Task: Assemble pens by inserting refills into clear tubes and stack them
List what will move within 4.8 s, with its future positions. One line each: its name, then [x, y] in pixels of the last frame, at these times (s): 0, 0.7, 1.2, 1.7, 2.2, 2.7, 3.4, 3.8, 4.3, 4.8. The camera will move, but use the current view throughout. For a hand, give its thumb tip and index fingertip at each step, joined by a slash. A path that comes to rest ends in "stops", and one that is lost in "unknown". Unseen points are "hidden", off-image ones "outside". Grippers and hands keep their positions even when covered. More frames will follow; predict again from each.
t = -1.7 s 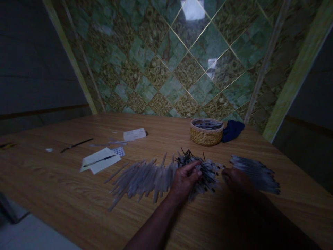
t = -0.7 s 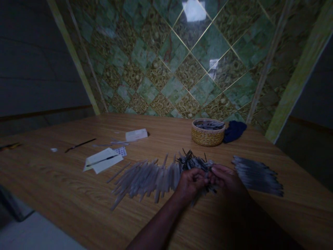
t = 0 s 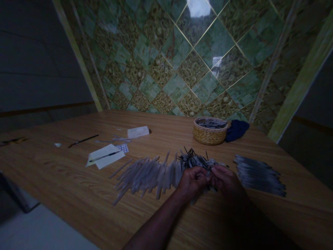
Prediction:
clear pen tube: [205, 174] [206, 174] [206, 175] [208, 177] [208, 177] [207, 178] [208, 179] stops
left hand: [214, 178]/[210, 180] [213, 177]/[210, 179] [213, 178]/[210, 181] [208, 181]/[210, 183] [207, 182]/[208, 184] [206, 182]/[208, 184] [207, 183]/[207, 186] [206, 185]/[207, 186] [201, 185]/[201, 189] [202, 185]/[202, 183]
right hand: [212, 168]/[210, 171] [211, 171]/[210, 171] [211, 172]/[209, 173] [213, 178]/[209, 179] [211, 176]/[212, 181] [210, 176]/[212, 181] [210, 176]/[214, 184] [209, 178]/[215, 188] [211, 174]/[217, 186] [211, 173]/[217, 184]

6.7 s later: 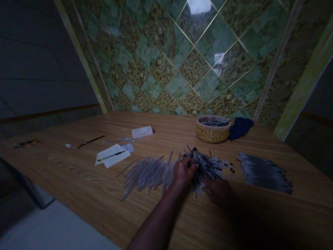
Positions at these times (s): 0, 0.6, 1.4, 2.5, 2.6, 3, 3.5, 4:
clear pen tube: [189, 162] [190, 162] [187, 156] [206, 179] [207, 179] [210, 173] [208, 172] [208, 172]
thin black pen refill: hidden [205, 180] [209, 175] hidden hidden hidden hidden hidden
left hand: [197, 166]/[194, 168] [199, 164]/[194, 167] [197, 159]/[195, 161] [211, 182]/[205, 183] [210, 182]/[206, 183] [212, 183]/[211, 186] [211, 182]/[208, 184] [210, 181]/[209, 183]
right hand: [206, 187]/[204, 184] [209, 186]/[206, 184] [212, 176]/[214, 174] [210, 190]/[204, 188] [210, 191]/[206, 189] [213, 173]/[211, 168] [210, 173]/[213, 179] [210, 170]/[213, 177]

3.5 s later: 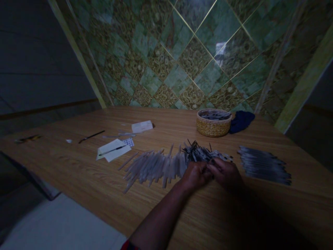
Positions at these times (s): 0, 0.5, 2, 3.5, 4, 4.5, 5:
clear pen tube: [207, 165] [207, 165] [252, 147] hidden hidden hidden hidden
left hand: [210, 174]/[207, 177] [209, 173]/[208, 175] [189, 158]/[189, 161] [177, 164]/[180, 163] [182, 163]/[183, 164] [198, 168]/[203, 165] [199, 170]/[204, 173]
right hand: [209, 165]/[212, 172] [209, 163]/[212, 169] [257, 147]/[253, 148] [197, 187]/[201, 188] [202, 186]/[202, 187] [211, 172]/[212, 177] [213, 167]/[212, 172]

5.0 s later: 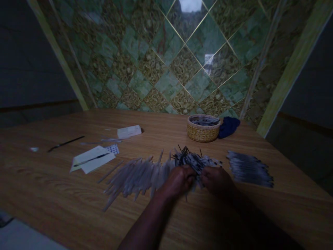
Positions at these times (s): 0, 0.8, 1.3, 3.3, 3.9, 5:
clear pen tube: [190, 176] [191, 180] hidden [173, 166] [175, 167] [190, 169]
thin black pen refill: [200, 175] [212, 163] [212, 163] [206, 170] [204, 172] [198, 174]
left hand: [191, 179]/[196, 182] [192, 185]/[194, 189] [195, 191]/[196, 191] [178, 161]/[176, 165] [178, 161]/[178, 164] [190, 165]/[192, 168]
right hand: [204, 176]/[204, 181] [211, 160]/[212, 163] [212, 160]/[212, 163] [208, 172]/[206, 174] [210, 176]/[202, 173] [200, 178]/[195, 171]

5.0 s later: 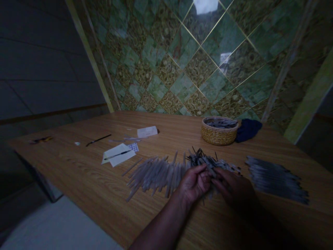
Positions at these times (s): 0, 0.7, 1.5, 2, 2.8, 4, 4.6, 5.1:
clear pen tube: [206, 170] [219, 179] [209, 172] [213, 171] [217, 176] [218, 182] [218, 182] [243, 200]
left hand: [206, 166]/[207, 169] [224, 184]/[222, 176] [217, 173]/[215, 171] [218, 176]/[217, 175] [221, 185]/[221, 183] [219, 189]/[220, 191] [219, 188]/[220, 192] [249, 209]/[240, 214]
right hand: [216, 179]/[211, 173] [225, 177]/[224, 181] [230, 186]/[229, 190] [224, 178]/[223, 181] [225, 176]/[223, 177] [227, 182]/[223, 184] [226, 180]/[226, 186] [253, 202]/[250, 206]

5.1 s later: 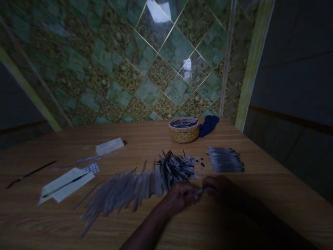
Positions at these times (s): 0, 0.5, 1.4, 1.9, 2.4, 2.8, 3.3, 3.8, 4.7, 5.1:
clear pen tube: [199, 191] [218, 184] [216, 187] [215, 185] [193, 170] [156, 196] [157, 201] [163, 197] [179, 180] [178, 179]
left hand: [201, 198]/[198, 204] [218, 189]/[217, 195] [214, 190]/[216, 193] [212, 189]/[214, 193] [192, 175]/[192, 181] [150, 208]/[155, 202] [154, 215]/[156, 203] [158, 208]/[161, 208] [179, 184]/[183, 188] [178, 184]/[182, 186]
right hand: [207, 189]/[206, 193] [224, 184]/[226, 188] [222, 185]/[223, 191] [221, 184]/[221, 190] [196, 168]/[196, 172] [159, 193]/[159, 196] [161, 198]/[160, 200] [165, 193]/[166, 197] [182, 176]/[183, 177] [181, 175]/[185, 182]

